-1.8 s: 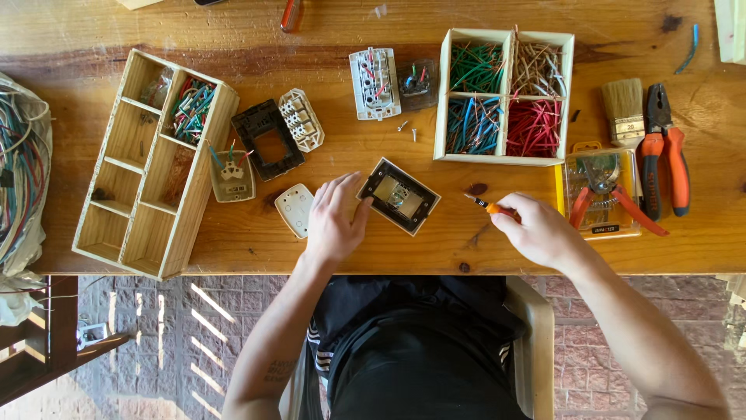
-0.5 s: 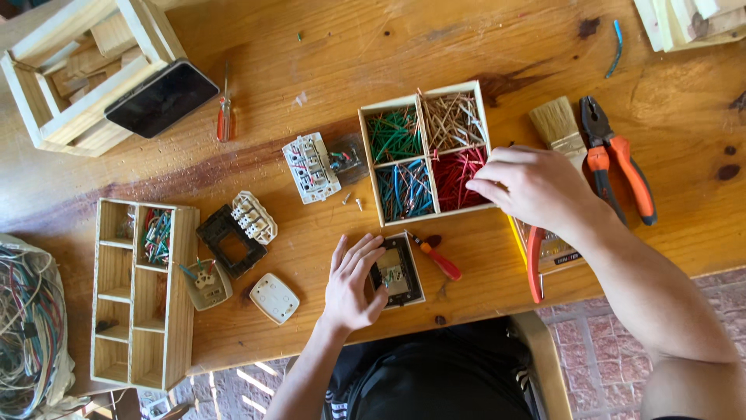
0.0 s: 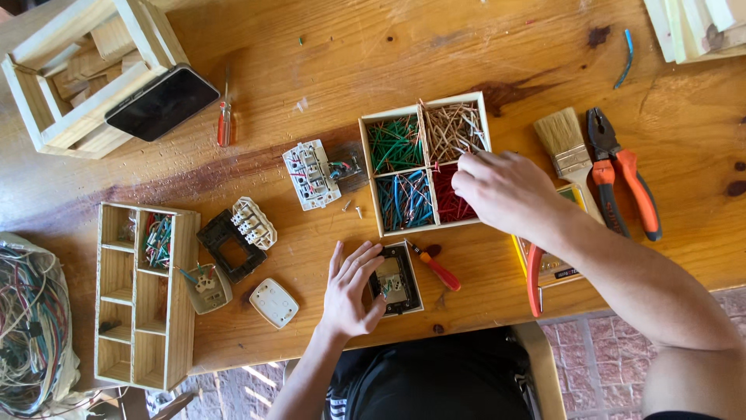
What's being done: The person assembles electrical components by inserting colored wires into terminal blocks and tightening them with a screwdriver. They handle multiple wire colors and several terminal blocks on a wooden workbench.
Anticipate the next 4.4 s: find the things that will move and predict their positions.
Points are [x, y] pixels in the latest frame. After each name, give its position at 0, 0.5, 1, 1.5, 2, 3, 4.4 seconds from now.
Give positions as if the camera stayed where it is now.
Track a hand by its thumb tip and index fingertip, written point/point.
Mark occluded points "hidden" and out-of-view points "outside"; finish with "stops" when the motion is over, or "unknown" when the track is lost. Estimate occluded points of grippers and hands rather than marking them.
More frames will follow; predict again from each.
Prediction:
black-framed socket with white plate: [394, 281] [393, 281] [393, 281] [392, 280] [390, 282] [392, 282] [369, 301]
left hand: [382, 300]/[384, 259] [382, 299]/[383, 262] [383, 300]/[383, 263] [383, 298]/[383, 264] [381, 299]/[381, 266] [383, 298]/[380, 272] [383, 335]/[382, 328]
right hand: [466, 188]/[466, 189] [476, 171]/[466, 175] [467, 183]/[465, 181] [483, 182]/[473, 189] [471, 182]/[469, 180] [466, 206]/[465, 204] [405, 305]/[410, 301]

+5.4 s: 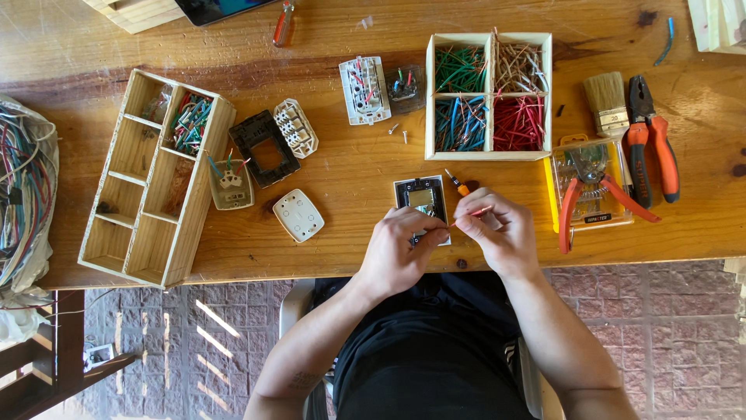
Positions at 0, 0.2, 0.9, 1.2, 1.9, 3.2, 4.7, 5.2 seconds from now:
short red wire: [469, 217] [462, 219] [467, 219] [463, 220] [455, 226] [462, 203] [436, 213] [436, 215]
left hand: [446, 231]/[446, 229] [443, 230]/[445, 231] [412, 229]/[413, 229] [439, 231]/[444, 230] [436, 235]/[438, 234] [402, 220]/[395, 195] [424, 240]/[412, 192] [426, 241]/[412, 193]
right hand: [450, 217]/[457, 216] [450, 216]/[451, 216] [469, 204]/[477, 207] [450, 223]/[456, 220] [450, 224]/[451, 223] [448, 206]/[450, 204] [427, 210]/[431, 209] [429, 213]/[435, 213]

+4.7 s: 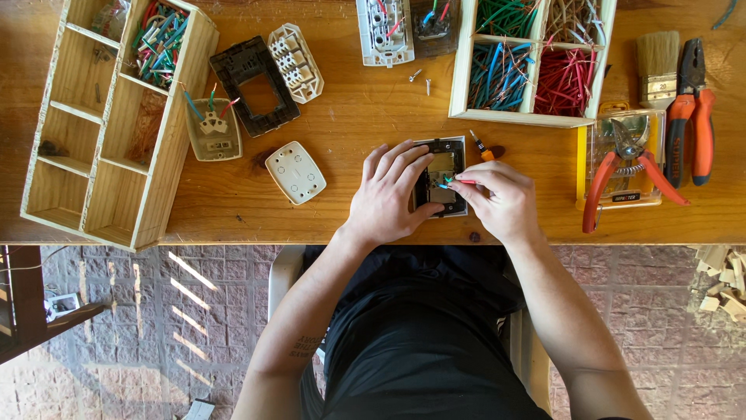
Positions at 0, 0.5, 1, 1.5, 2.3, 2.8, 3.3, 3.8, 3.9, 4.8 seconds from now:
red and orange screwdriver: [485, 153] [485, 153] [494, 167] [504, 198] [491, 199] [483, 200] stops
right hand: [450, 178]/[455, 177] [450, 180]/[455, 181] [492, 179]/[504, 165] [504, 203]/[505, 193] [481, 204]/[492, 189] [479, 205]/[486, 197] [475, 197]/[478, 195] [477, 198]/[480, 188] [477, 204]/[484, 184] [468, 208]/[477, 190]

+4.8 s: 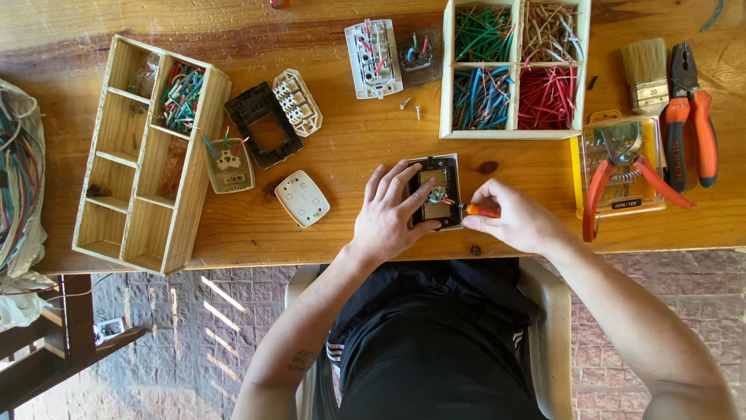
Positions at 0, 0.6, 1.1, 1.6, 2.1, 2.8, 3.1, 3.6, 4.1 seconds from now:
red and orange screwdriver: [480, 211] [472, 210] [483, 206] [472, 208] [471, 209] [487, 219] [485, 218] [491, 216] [503, 212]
black-framed socket with white plate: [434, 192] [434, 192] [434, 193] [434, 193] [434, 193] [434, 193] [432, 195] [425, 197] [333, 82]
left hand: [440, 223]/[435, 180] [440, 223]/[436, 179] [440, 223]/[435, 179] [441, 223]/[437, 180] [441, 223]/[435, 180] [441, 225]/[433, 182] [442, 225]/[431, 185] [434, 226]/[421, 188] [345, 125]/[314, 67]
right hand: [466, 223]/[475, 205] [469, 205]/[475, 221] [474, 220]/[480, 197] [469, 216]/[474, 203] [473, 205]/[475, 227] [468, 202]/[472, 227] [467, 203]/[472, 229] [476, 203]/[481, 224] [497, 204]/[484, 217]

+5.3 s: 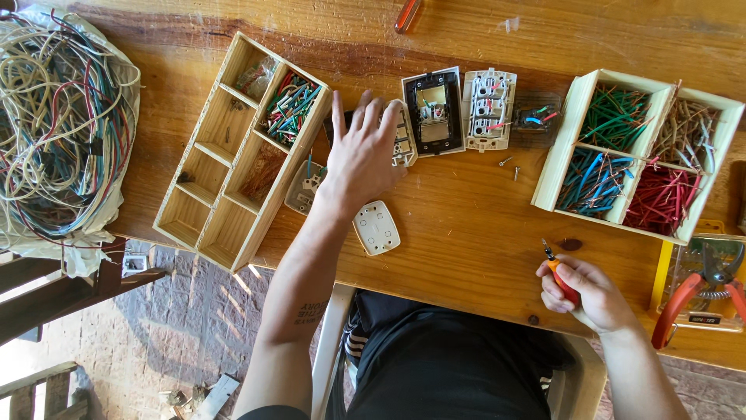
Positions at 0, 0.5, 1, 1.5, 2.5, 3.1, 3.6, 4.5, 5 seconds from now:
red and orange screwdriver: [561, 276] [555, 272] [590, 283] [599, 273] [591, 270] [599, 270] [583, 281] [572, 279] [571, 275]
cream triple terminal block: [399, 134] [481, 216] [532, 259] [532, 259] [529, 258] [530, 257] [529, 256] [526, 251] [525, 250]
left hand: [404, 172]/[398, 102] [470, 258]/[495, 184] [518, 300]/[539, 227] [520, 295]/[534, 234] [519, 292]/[538, 231] [519, 290]/[537, 230] [519, 288]/[537, 227] [517, 282]/[536, 224] [518, 280]/[536, 229]
right hand: [559, 271]/[540, 277] [553, 274]/[536, 270] [586, 294]/[611, 268] [588, 274]/[619, 255] [595, 271]/[597, 264] [614, 274]/[622, 267] [596, 286]/[603, 279] [586, 285]/[583, 275] [578, 284]/[587, 273]

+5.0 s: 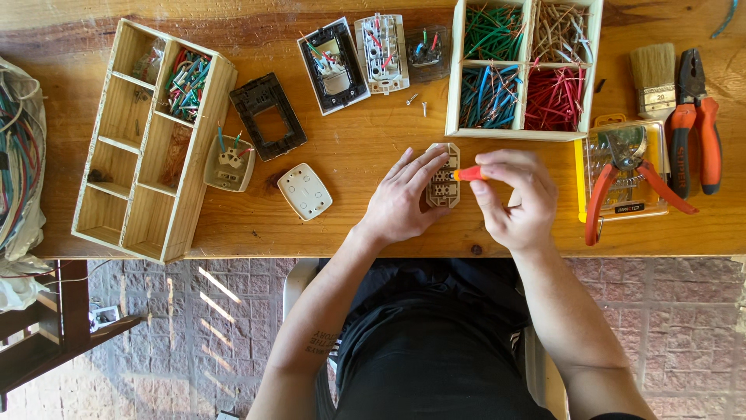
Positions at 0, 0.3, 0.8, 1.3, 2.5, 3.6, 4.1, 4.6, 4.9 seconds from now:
red and orange screwdriver: [469, 174] [471, 171] [478, 182] [475, 185] [449, 192] [456, 189] [455, 193] [455, 194] [454, 186]
right hand: [476, 180]/[482, 168] [474, 176]/[484, 163] [484, 185]/[496, 173] [483, 191]/[487, 178] [460, 199]/[453, 195] [471, 187]/[459, 184] [463, 207]/[461, 194] [467, 204]/[455, 191] [471, 189]/[456, 182]

